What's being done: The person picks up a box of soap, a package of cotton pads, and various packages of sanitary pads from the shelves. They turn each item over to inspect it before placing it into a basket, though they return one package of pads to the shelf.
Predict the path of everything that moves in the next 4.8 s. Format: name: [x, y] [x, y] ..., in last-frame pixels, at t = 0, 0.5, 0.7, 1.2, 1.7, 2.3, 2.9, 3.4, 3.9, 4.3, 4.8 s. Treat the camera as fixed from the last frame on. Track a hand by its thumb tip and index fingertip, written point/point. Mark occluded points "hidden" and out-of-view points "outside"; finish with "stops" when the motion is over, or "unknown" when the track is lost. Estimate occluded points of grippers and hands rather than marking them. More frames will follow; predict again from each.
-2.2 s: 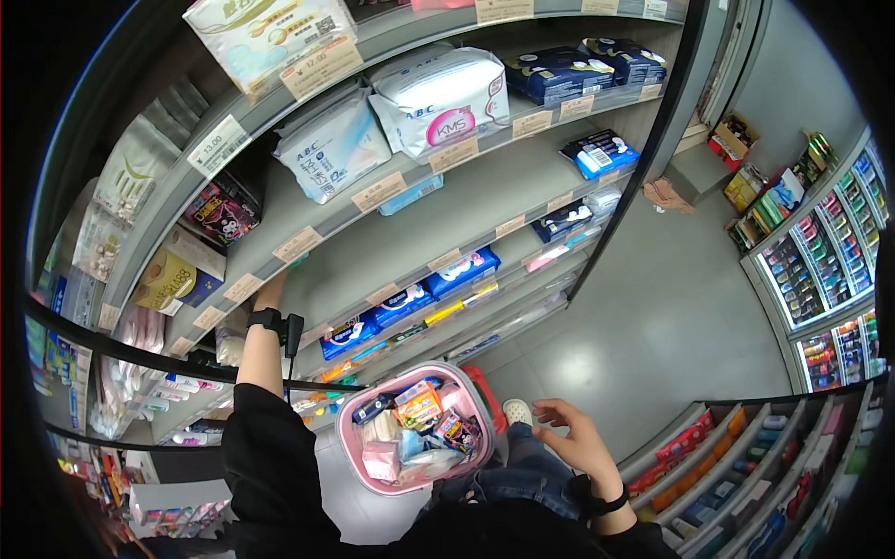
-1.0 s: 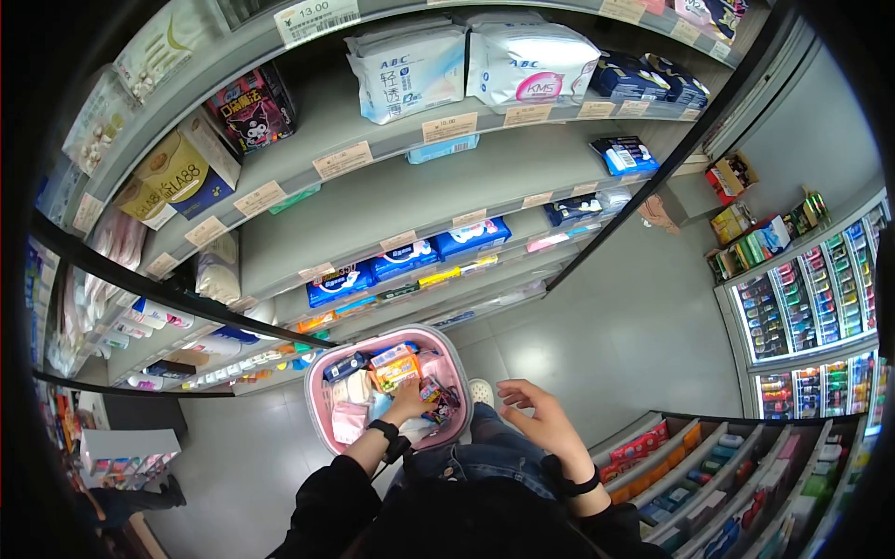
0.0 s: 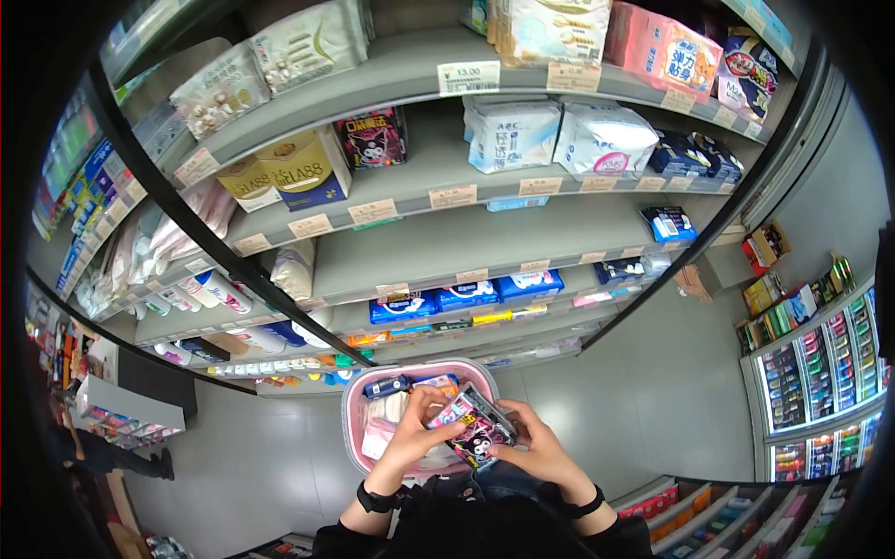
black and pink cartoon pad pack: [473, 426] [481, 416] [476, 411] [435, 244] [384, 156] [373, 157] stops
pink cotton pad pack: [376, 440] [376, 440] [376, 440] [376, 440] [376, 440] [376, 440] [376, 440] [376, 440] [376, 440] [383, 432] [407, 429]
left hand: [465, 431]/[449, 393] [481, 431]/[469, 373] [450, 411]/[437, 361] [364, 428]/[357, 412] [342, 457]/[336, 446] [359, 457]/[354, 448] [370, 457]/[365, 447] [379, 447]/[373, 438] [393, 454]/[365, 425] [392, 446]/[370, 421] [397, 456]/[382, 397]
right hand: [490, 454]/[496, 405] [493, 444]/[508, 395] [489, 434]/[500, 391] [445, 275]/[466, 217] [391, 158]/[421, 123] [373, 175]/[408, 121] [398, 209]/[405, 161] [441, 260]/[423, 221] [506, 392]/[502, 383] [508, 408]/[502, 399] [451, 448]/[451, 386]

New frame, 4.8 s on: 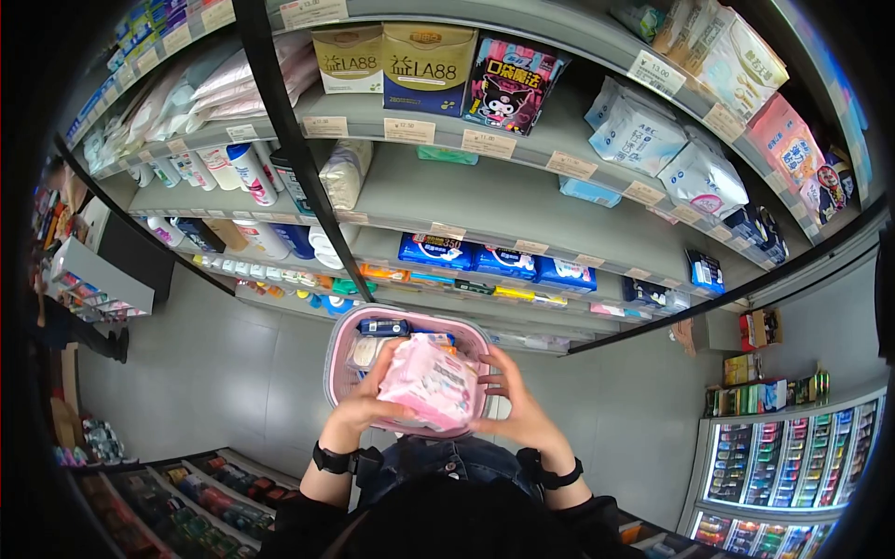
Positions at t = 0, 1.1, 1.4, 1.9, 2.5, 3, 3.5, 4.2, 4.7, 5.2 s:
pink cotton pad pack: [429, 384] [469, 398] [472, 398] [471, 401] [473, 390] [488, 387] [512, 391] [549, 414] [526, 443] [470, 452]
left hand: [413, 413]/[409, 342] [449, 434]/[445, 359] [450, 436]/[445, 360] [447, 435]/[443, 355] [432, 396]/[433, 352] [456, 399]/[449, 346] [486, 417]/[478, 348] [515, 434]/[508, 379] [486, 470]/[498, 397] [437, 484]/[448, 402]
right hand: [473, 417]/[491, 352] [487, 436]/[498, 366] [490, 436]/[498, 368] [490, 436]/[495, 373] [486, 429]/[509, 357] [501, 413]/[523, 351] [519, 401]/[535, 357] [560, 413]/[567, 388] [535, 453]/[551, 413] [472, 470]/[494, 424]

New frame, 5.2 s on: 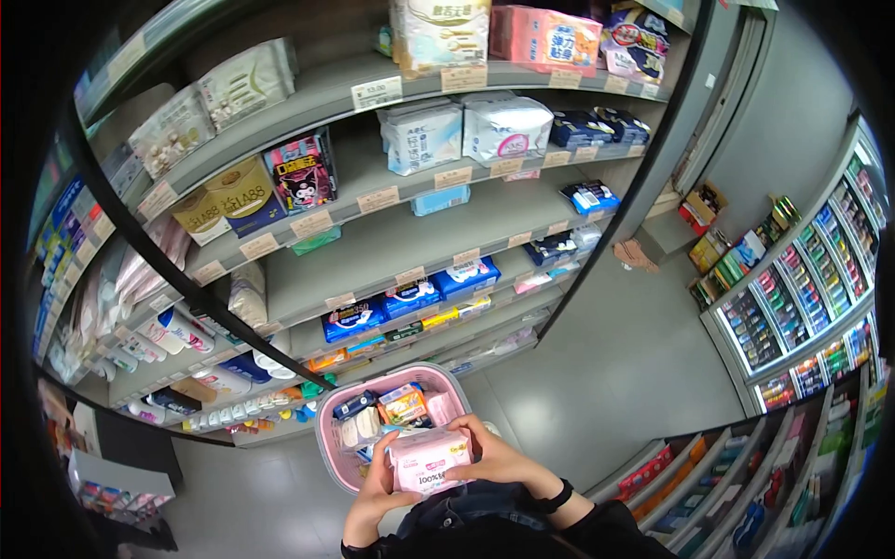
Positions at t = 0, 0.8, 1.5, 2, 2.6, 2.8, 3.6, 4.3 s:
pink cotton pad pack: [429, 460] [558, 208] [533, 187] [528, 191] [530, 186] stops
left hand: [423, 500]/[397, 430] [475, 421]/[458, 390] [473, 420]/[450, 395] [455, 431]/[431, 409] [413, 441]/[393, 418] [385, 449]/[368, 429] [369, 428]/[371, 426] [351, 455]/[358, 441]
right hand: [448, 476]/[448, 430] [560, 229]/[574, 201] [525, 195]/[542, 169] [521, 182]/[528, 171] [531, 197]/[538, 183] [515, 265]/[512, 260] [497, 404]/[495, 397] [433, 451]/[433, 429]

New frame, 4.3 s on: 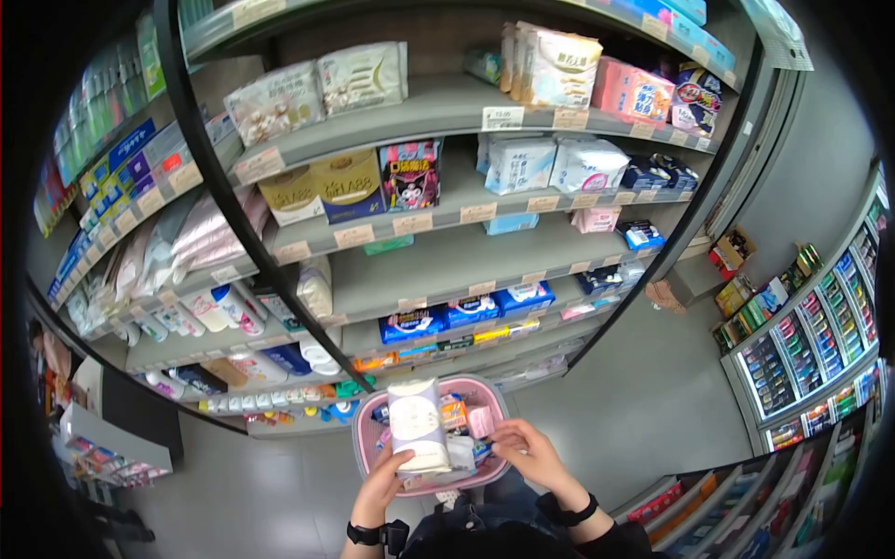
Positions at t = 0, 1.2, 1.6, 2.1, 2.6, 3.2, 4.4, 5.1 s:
white and lavender cotton pad package: [418, 426] [458, 421] [445, 396] [364, 291] [344, 277] [337, 272] [340, 291] [349, 285]
left hand: [407, 452]/[412, 440] [439, 447]/[412, 400] [431, 416]/[403, 378] [365, 296]/[330, 287] [355, 284]/[330, 280] [347, 269]/[326, 263] [350, 266]/[326, 245] [361, 272]/[331, 250]
right hand: [497, 450]/[498, 430] [503, 441]/[496, 401] [517, 407]/[512, 373] [536, 401]/[530, 377] [532, 402]/[526, 379] unknown

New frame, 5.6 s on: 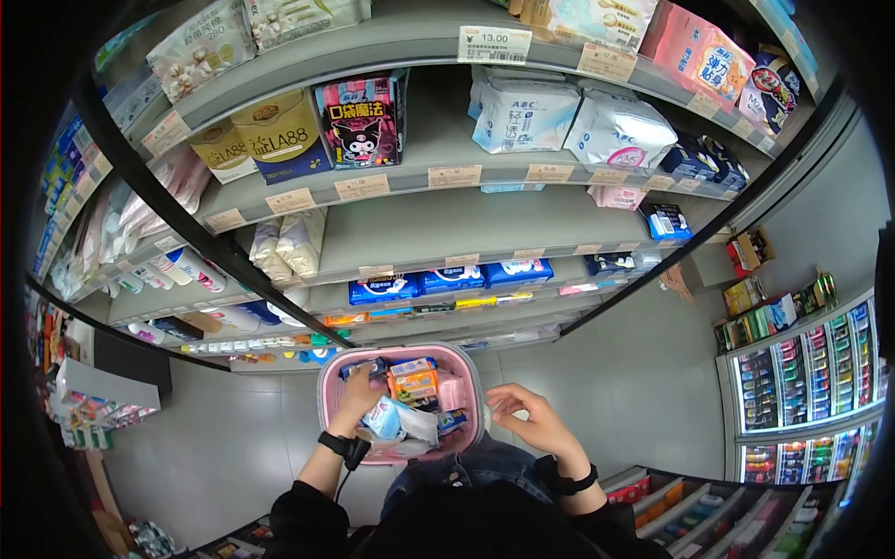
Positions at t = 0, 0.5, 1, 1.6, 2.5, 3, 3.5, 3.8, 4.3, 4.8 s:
white and blue disposable briefs pouch: [417, 423] [418, 425] [439, 409] [480, 409] [600, 315] [585, 304] [504, 339] [399, 464] [324, 496] [413, 463]
left hand: [384, 389]/[372, 365] [405, 416]/[405, 395] [410, 398]/[413, 394] [479, 379]/[482, 377] [442, 386]/[446, 378] [461, 375]/[467, 365] [450, 442]/[445, 403] [404, 557]/[365, 435] [309, 506]/[337, 434] [378, 487]/[400, 413]

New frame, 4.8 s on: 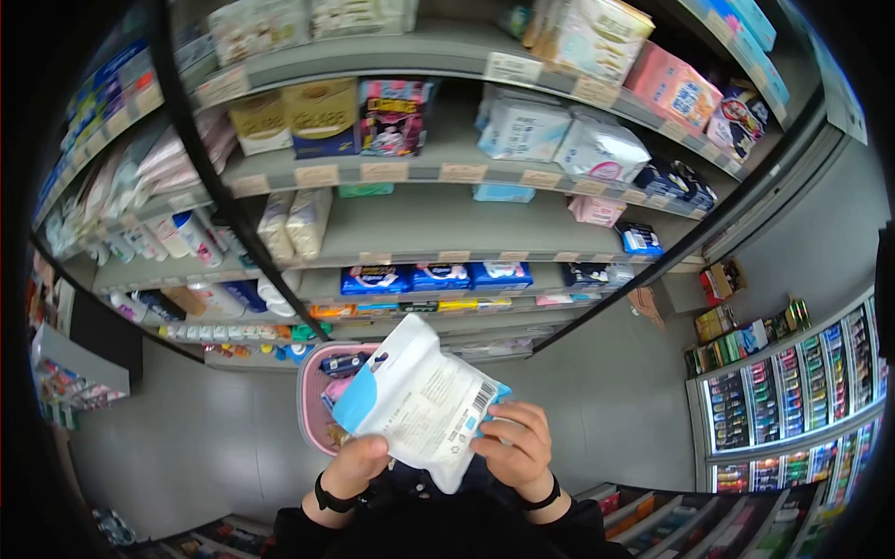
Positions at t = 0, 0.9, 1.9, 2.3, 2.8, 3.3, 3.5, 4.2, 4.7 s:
white and blue disposable briefs pouch: [420, 402] [583, 307] hidden hidden hidden hidden hidden hidden hidden
white and pink pouch: [386, 443] [386, 443] [386, 443] [386, 443] [404, 434] [400, 419] [431, 404] [470, 353] [471, 346]
left hand: [379, 436]/[399, 373] [451, 358]/[450, 349] [433, 362]/[435, 353] [375, 397]/[372, 394] [421, 440]/[411, 436] [407, 402]/[405, 405] [413, 369]/[410, 376] [435, 333]/[462, 329] [471, 376]/[461, 344]
right hand: [473, 438]/[468, 439] [587, 311]/[585, 312] [592, 302]/[589, 304] [554, 359]/[552, 355] [557, 385]/[554, 380] [529, 374]/[524, 367] [497, 377]/[493, 365] [513, 373]/[506, 366] [513, 358]/[506, 353]

